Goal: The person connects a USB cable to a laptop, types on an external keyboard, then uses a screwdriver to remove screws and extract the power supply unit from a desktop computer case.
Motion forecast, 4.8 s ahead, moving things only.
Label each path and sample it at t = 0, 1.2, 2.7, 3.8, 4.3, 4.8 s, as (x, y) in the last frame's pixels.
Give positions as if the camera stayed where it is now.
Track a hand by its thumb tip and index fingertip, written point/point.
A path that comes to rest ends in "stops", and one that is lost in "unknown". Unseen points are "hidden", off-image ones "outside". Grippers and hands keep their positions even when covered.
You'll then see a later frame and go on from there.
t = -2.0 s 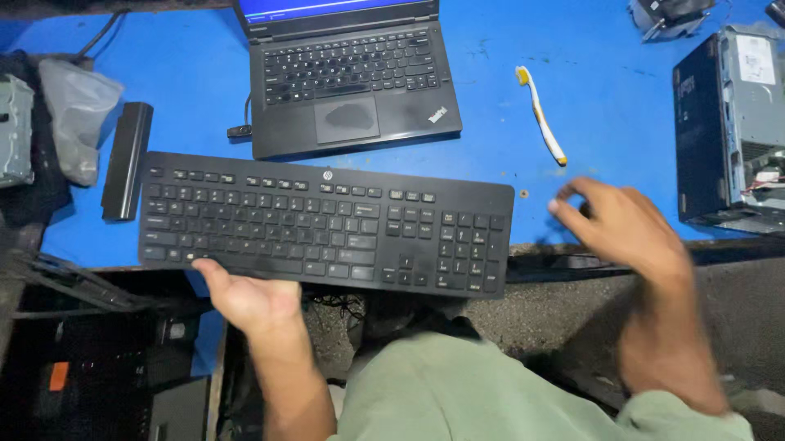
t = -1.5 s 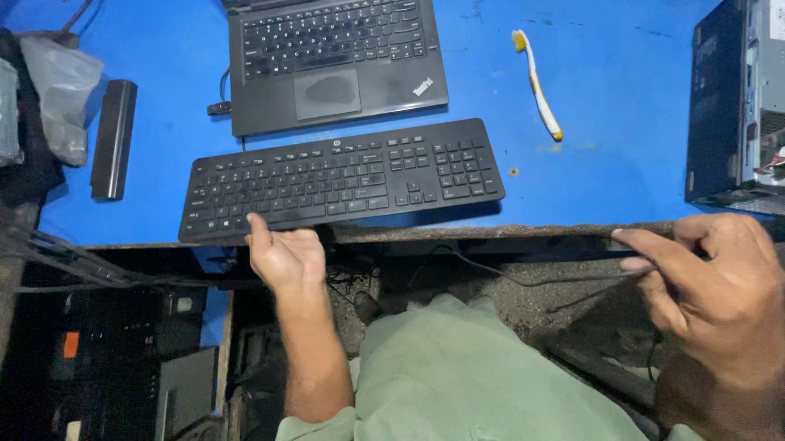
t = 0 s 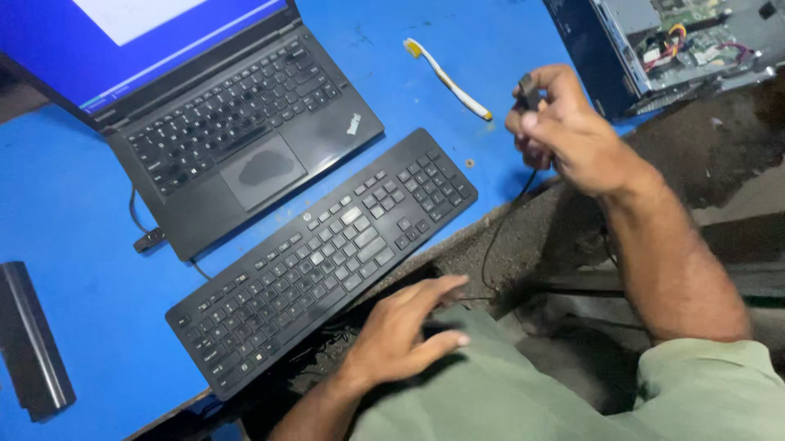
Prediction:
black HP external keyboard: (323, 262) (323, 262) (323, 262) (323, 262) (323, 262) (353, 250)
black ThinkPad laptop: (227, 116) (227, 116) (243, 118) (273, 127) stops
black USB cable: (521, 190) (471, 132) (440, 139) (464, 99) stops
left hand: (458, 336)/(451, 278) (237, 174)/(201, 156) (187, 162)/(144, 177) (170, 198)/(106, 187) (188, 363)/(155, 348) (221, 355)/(173, 323)
right hand: (519, 123)/(518, 96) (392, 77)/(384, 68) (354, 71)/(352, 68) unknown

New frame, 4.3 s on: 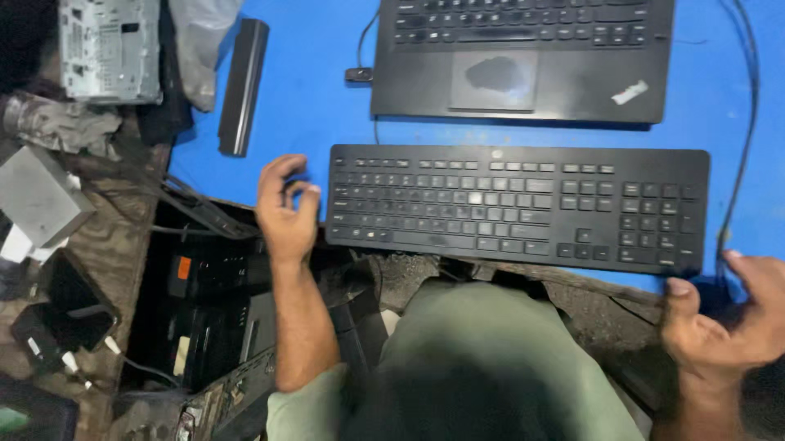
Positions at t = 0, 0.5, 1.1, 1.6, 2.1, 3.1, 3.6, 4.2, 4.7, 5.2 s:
black HP external keyboard: (515, 206) (480, 197) (481, 194) (491, 198) (495, 193) (480, 191) (486, 188) (488, 183) (494, 184) (493, 175)
left hand: (311, 188)/(298, 161) (333, 200)/(319, 152) (334, 201)/(320, 154) (337, 207)/(305, 167) (361, 216)/(322, 173) (367, 218)/(326, 172) (373, 215)/(332, 171) (379, 218)/(332, 171) (392, 248)/(339, 172) (387, 235)/(338, 168)
right hand: (681, 284)/(732, 267) (669, 243)/(726, 226) (676, 247)/(732, 225) (535, 243)/(571, 219) (536, 233)/(572, 213) (617, 228)/(667, 185) (644, 262)/(725, 228) (616, 257)/(701, 203) (608, 256)/(706, 205) (616, 238)/(734, 208)

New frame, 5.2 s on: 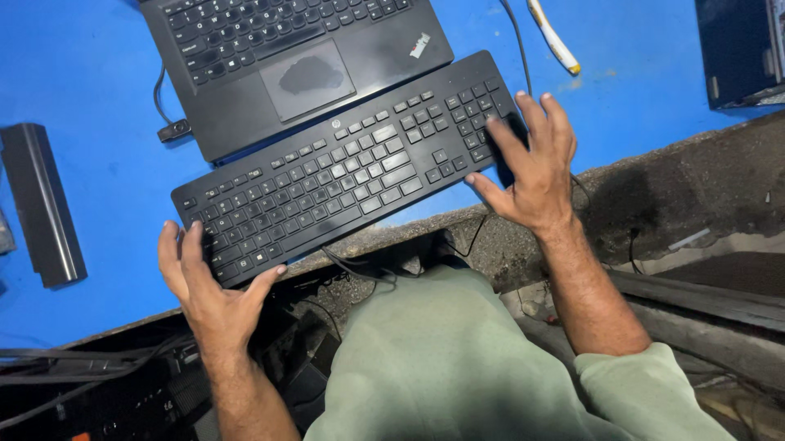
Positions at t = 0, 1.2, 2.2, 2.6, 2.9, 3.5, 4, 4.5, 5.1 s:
left hand: (283, 270)/(195, 227) (284, 269)/(201, 235) (283, 271)/(194, 233) (283, 268)/(196, 230) (283, 269)/(196, 230) (280, 271)/(197, 232) (275, 270)/(194, 231) (274, 270)/(196, 238) (276, 268)/(182, 235)
right hand: (466, 176)/(515, 111) (473, 183)/(488, 158) (402, 214)/(422, 145) (397, 217)/(408, 153) (393, 218)/(405, 157) (394, 209)/(409, 159) (396, 202)/(407, 161) (396, 201)/(408, 167) (399, 198)/(412, 166)

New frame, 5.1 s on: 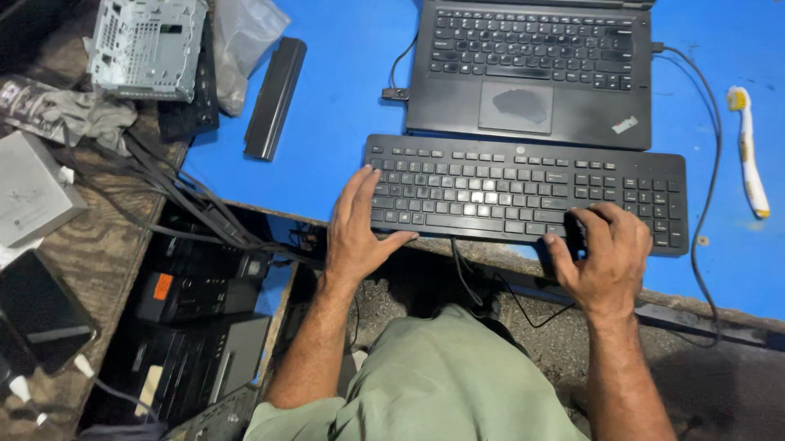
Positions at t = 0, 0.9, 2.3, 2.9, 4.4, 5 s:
right hand: (547, 234)/(577, 213) (550, 238)/(584, 210) (540, 247)/(583, 204) (537, 242)/(577, 203) (531, 247)/(564, 204) (538, 239)/(578, 204)

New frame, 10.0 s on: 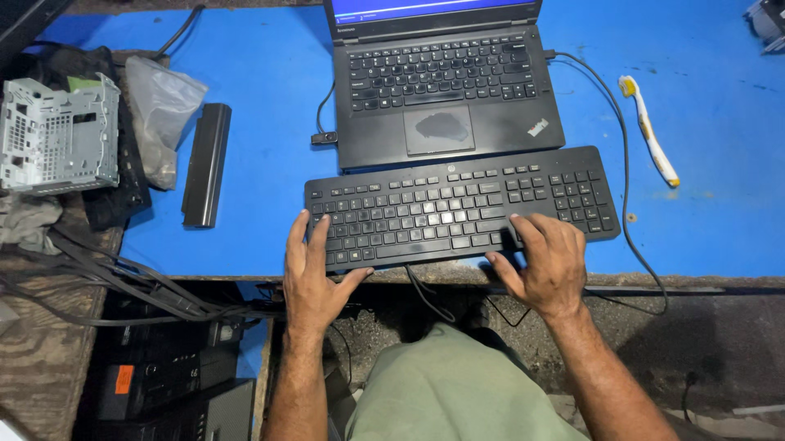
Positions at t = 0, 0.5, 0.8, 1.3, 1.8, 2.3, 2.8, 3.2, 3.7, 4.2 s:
left hand: (368, 273)/(324, 217) (370, 272)/(326, 219) (371, 271)/(327, 218) (372, 273)/(330, 220) (373, 273)/(332, 221) (372, 274)/(332, 221) (374, 273)/(329, 220) (364, 269)/(359, 249) (361, 266)/(371, 257) (371, 274)/(343, 233)

